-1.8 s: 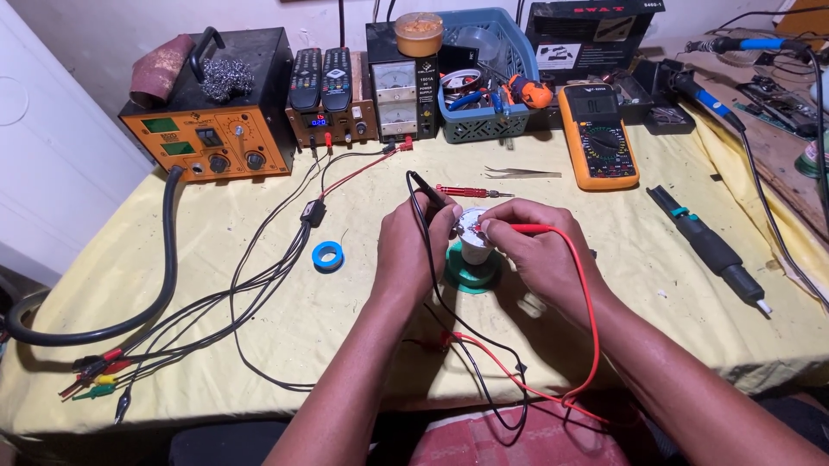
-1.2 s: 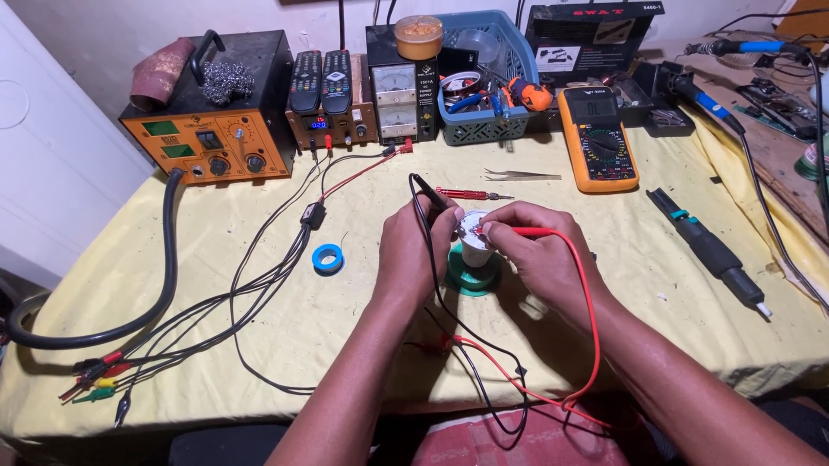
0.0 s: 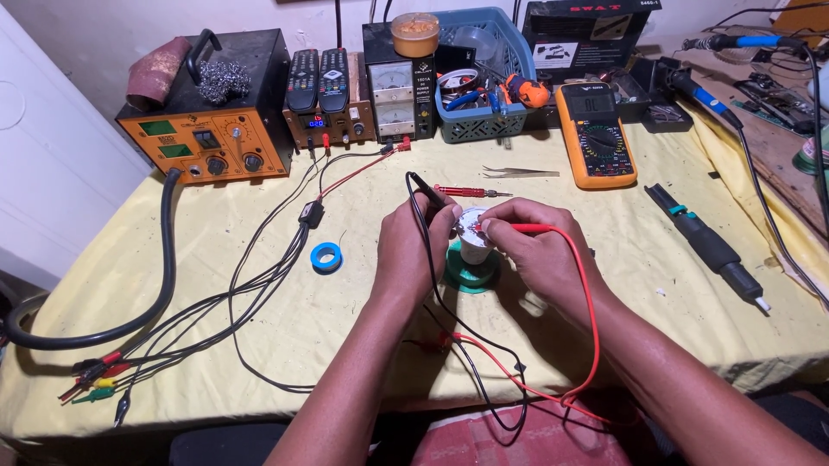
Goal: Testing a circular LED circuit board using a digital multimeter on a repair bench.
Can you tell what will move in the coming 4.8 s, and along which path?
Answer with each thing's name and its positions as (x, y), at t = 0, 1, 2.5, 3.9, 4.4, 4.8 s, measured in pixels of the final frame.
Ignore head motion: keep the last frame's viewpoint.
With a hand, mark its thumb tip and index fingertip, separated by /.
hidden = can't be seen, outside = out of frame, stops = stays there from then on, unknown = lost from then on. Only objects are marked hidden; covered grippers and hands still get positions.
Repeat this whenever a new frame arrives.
right hand: (489, 226)/(477, 223) (490, 225)/(480, 221) (490, 227)/(477, 224) (486, 228)/(473, 220) (491, 215)/(481, 212) (497, 221)/(474, 199)

